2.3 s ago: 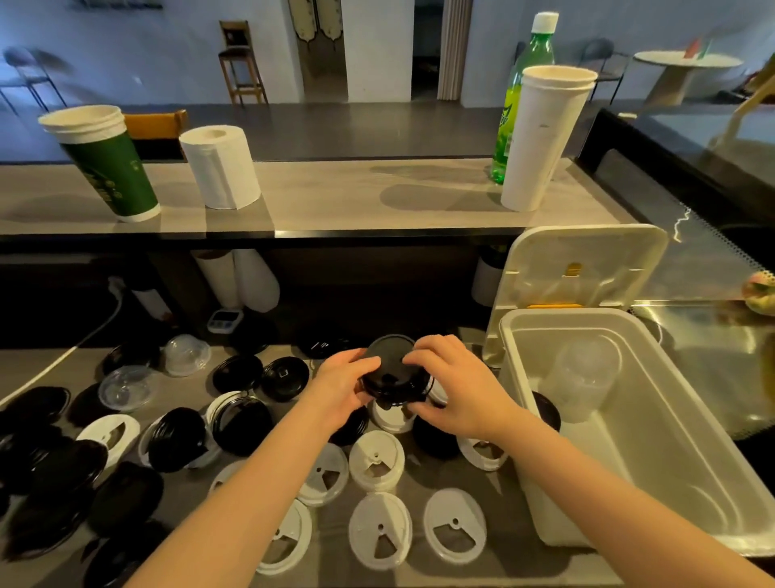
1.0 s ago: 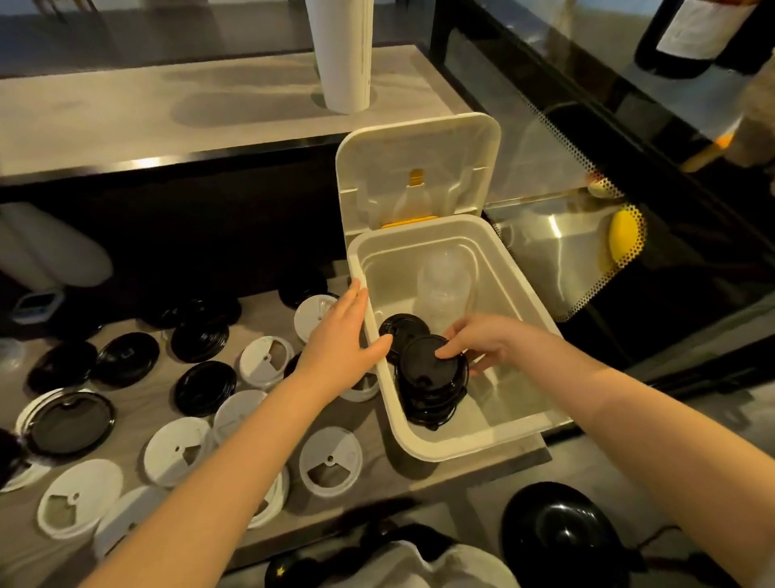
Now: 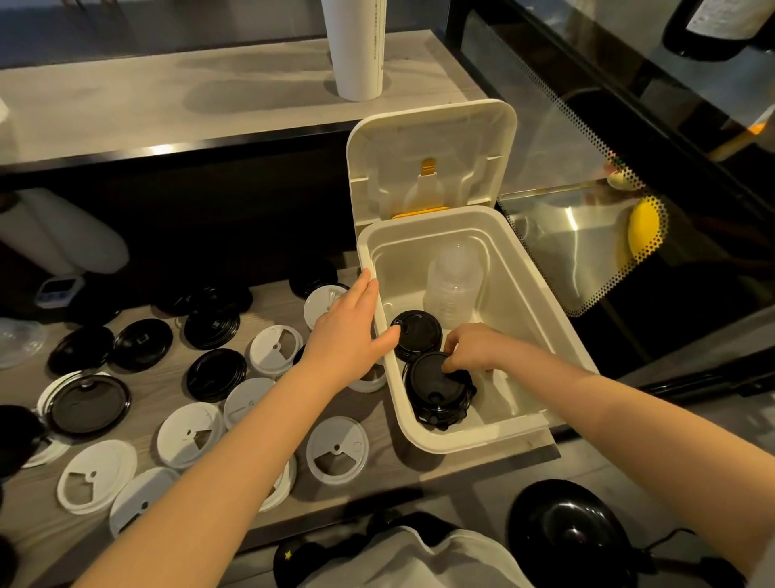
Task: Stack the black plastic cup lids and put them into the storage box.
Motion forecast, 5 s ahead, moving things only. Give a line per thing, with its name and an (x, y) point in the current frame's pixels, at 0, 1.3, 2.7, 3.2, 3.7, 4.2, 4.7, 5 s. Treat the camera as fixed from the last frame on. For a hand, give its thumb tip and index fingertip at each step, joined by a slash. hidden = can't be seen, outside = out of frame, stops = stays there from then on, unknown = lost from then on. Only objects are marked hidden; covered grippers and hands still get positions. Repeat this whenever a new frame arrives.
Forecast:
black cup lid: (216, 373) (216, 373) (216, 373) (199, 374) (143, 349) (117, 345) (119, 348) (136, 347)
black cup lid: hidden hidden (220, 298) (220, 298) (220, 298) (222, 300) (208, 330) (182, 342)
left hand: (399, 323)/(376, 267) (378, 320)/(371, 273) (131, 369)/(133, 339) (137, 364)/(142, 350) (131, 342)/(118, 352) (99, 345)/(106, 349) (104, 347)/(111, 341) (117, 343)/(125, 334)
right hand: (442, 368)/(447, 357) (411, 335)/(428, 336) (208, 400)/(203, 349) (191, 396)/(200, 349) (176, 363)/(179, 321) (215, 312)/(223, 304) (201, 317)/(210, 315) (183, 320)/(185, 315)

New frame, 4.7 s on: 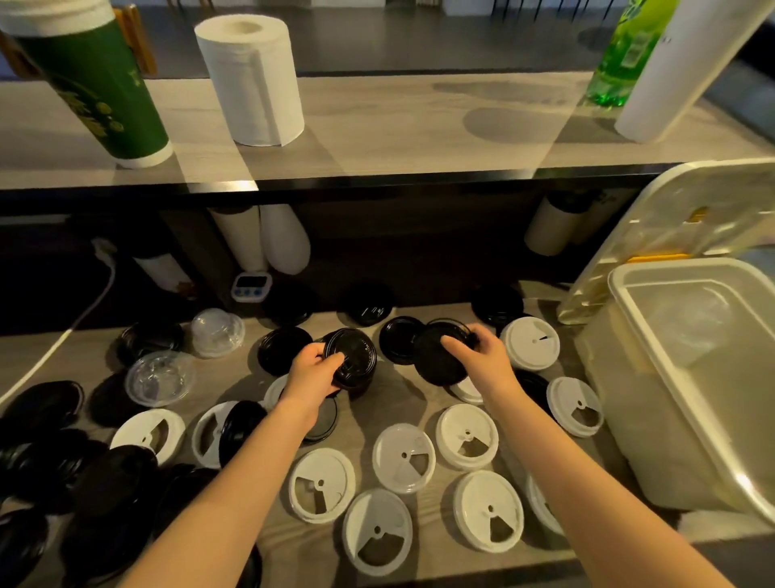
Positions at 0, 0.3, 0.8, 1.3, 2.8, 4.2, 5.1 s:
black cup lid: (350, 358) (368, 359) (560, 310) (683, 321) (733, 339) (695, 387) hidden
black cup lid: (443, 352) (443, 365) (715, 338) (714, 425) (715, 445) stops
left hand: (341, 355)/(341, 349) (357, 353)/(355, 344) (544, 310)/(535, 290) (668, 317)/(652, 296) (675, 314)/(656, 301) (550, 351)/(526, 309) (423, 356)/(400, 308)
right hand: (442, 338)/(447, 337) (447, 343)/(447, 337) (719, 335)/(741, 306) (691, 399)/(678, 385) (718, 370)/(705, 300) (675, 318)/(660, 299) (524, 423)/(515, 372)

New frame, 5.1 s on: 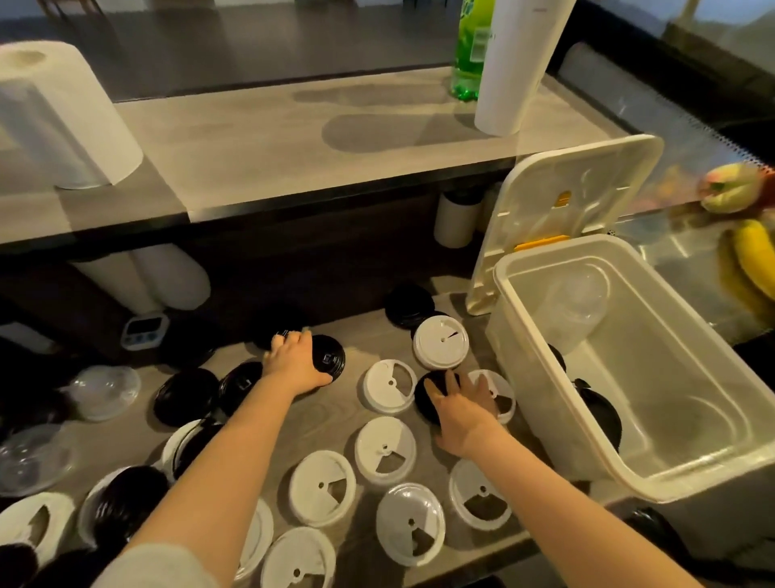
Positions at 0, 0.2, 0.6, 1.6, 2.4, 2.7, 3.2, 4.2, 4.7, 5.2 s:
black cup lid: (322, 356) (324, 364) (327, 378) (332, 426) (150, 442) (105, 433) (139, 419) (194, 448) (148, 409) (171, 401)
black cup lid: (436, 395) (433, 394) (432, 384) (345, 419) (148, 439) (103, 436) (139, 422) (200, 447) (148, 410) (172, 402)
black cup lid: (241, 387) (241, 387) (241, 387) (241, 387) (255, 388) (252, 390) (264, 367) (232, 418) (187, 396) (203, 390)
black cup lid: (276, 324) (276, 324) (276, 324) (276, 324) (276, 324) (276, 324) (276, 324) (276, 324) (276, 324) (287, 362)
left hand: (334, 375)/(307, 329) (338, 382)/(312, 343) (344, 393)/(315, 353) (360, 444)/(323, 355) (164, 435)/(156, 425) (117, 429)/(110, 419) (155, 413)/(133, 403) (184, 419)/(185, 398) (149, 398)/(136, 385) (172, 390)/(166, 378)
right hand: (439, 426)/(428, 375) (441, 414)/(430, 374) (429, 387)/(425, 372) (343, 399)/(337, 385) (257, 402)/(264, 379) (250, 424)/(233, 372) (247, 382)/(250, 361) (236, 401)/(226, 397) (284, 366)/(268, 330) (295, 387)/(292, 373)

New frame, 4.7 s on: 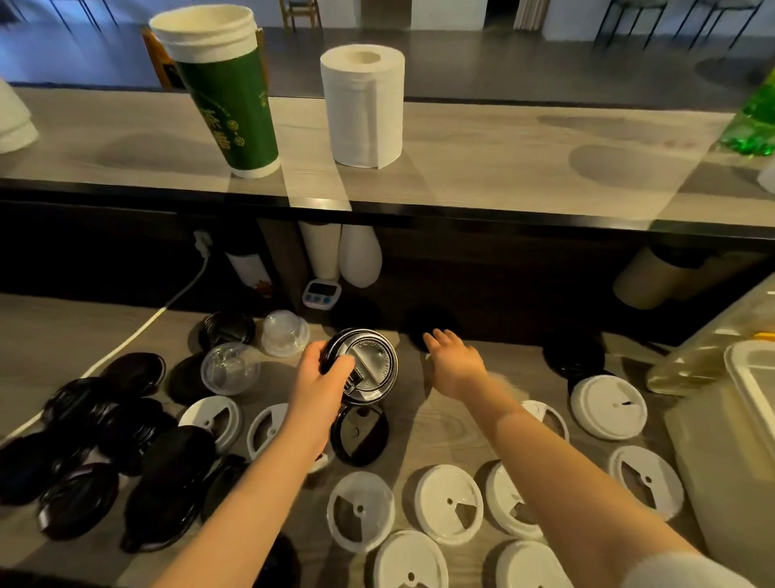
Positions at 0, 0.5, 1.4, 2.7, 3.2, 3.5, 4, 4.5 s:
black cup lid: (361, 367) (370, 368) (415, 396) outside outside outside outside outside
black cup lid: (360, 369) (369, 369) (413, 399) outside outside outside outside outside
black cup lid: (362, 365) (372, 364) (416, 398) outside outside outside outside outside
black cup lid: (430, 326) (432, 365) (420, 386) outside outside outside outside outside
left hand: (349, 356)/(347, 342) (362, 356)/(359, 343) (381, 369)/(387, 359) outside outside outside outside outside/(768, 395)
right hand: (434, 368)/(427, 329) (439, 392)/(438, 377) (436, 368)/(432, 361) outside outside outside outside outside

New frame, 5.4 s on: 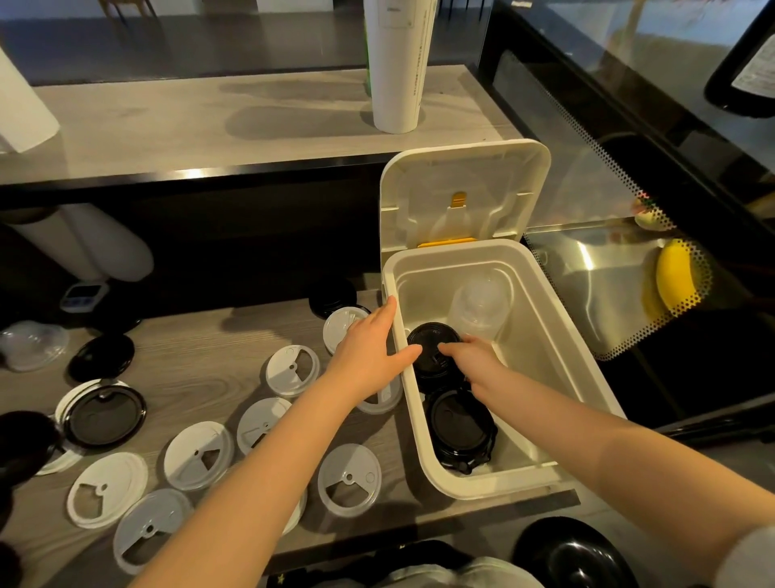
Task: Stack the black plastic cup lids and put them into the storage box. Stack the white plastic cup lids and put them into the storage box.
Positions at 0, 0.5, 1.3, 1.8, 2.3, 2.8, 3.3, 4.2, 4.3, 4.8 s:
white cup lid: (345, 329) (345, 329) (345, 329) (339, 333) (346, 339) (339, 332) (299, 327) (226, 351) (200, 355) (151, 385)
white cup lid with cutout: (292, 370) (292, 370) (292, 370) (292, 370) (295, 367) (278, 358) (265, 345) (200, 367) (175, 369) (121, 403)
left hand: (421, 344)/(393, 288) (422, 345)/(394, 288) (344, 326)/(333, 292) (269, 363)/(260, 334) (303, 384)/(286, 338) (292, 376)/(265, 342) (259, 339)/(261, 331) (190, 355)/(196, 339) (163, 363)/(161, 345) (113, 398)/(108, 383)
right hand: (437, 347)/(447, 341) (442, 356)/(452, 359) (435, 312)/(449, 312) (319, 330)/(329, 297) (334, 357)/(344, 304) (316, 346)/(338, 298) (270, 349)/(293, 288) (206, 397)/(228, 305) (232, 405)/(253, 332) (244, 459)/(249, 399)

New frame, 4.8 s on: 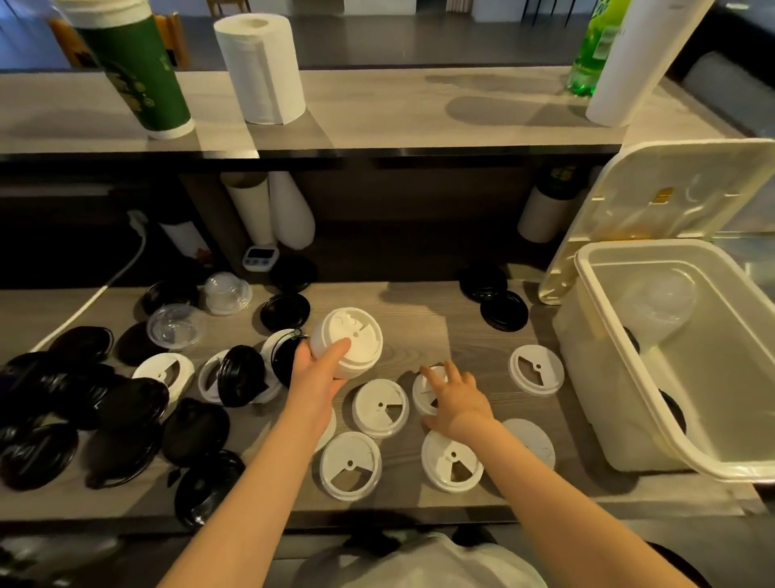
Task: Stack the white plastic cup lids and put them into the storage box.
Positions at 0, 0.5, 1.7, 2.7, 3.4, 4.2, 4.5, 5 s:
white cup lid: (350, 338) (344, 349) (370, 374) (460, 398) (481, 398) (641, 331) (728, 314) outside
white cup lid with cutout: (348, 347) (347, 356) (373, 380) (455, 406) (472, 403) (613, 341) (693, 322) (740, 321)
white cup lid with cutout: (434, 389) (428, 350) (372, 364) (461, 391) (481, 392) (628, 329) (710, 312) (759, 309)
white cup lid with cutout: (529, 445) (529, 445) (529, 445) (512, 374) (485, 383) (620, 324) (699, 308) (747, 305)
left hand: (347, 341)/(330, 329) (341, 344)/(330, 336) (355, 367)/(364, 362) (450, 391)/(440, 371) (472, 369)/(467, 367) (649, 329)/(613, 298) (722, 309)/(698, 279) outside/(721, 296)
right hand: (422, 417)/(421, 364) (411, 372)/(429, 323) (385, 401)/(381, 332) (488, 391)/(522, 338) (470, 410)/(487, 340) (671, 297)/(651, 288) (765, 282)/(743, 267) outside

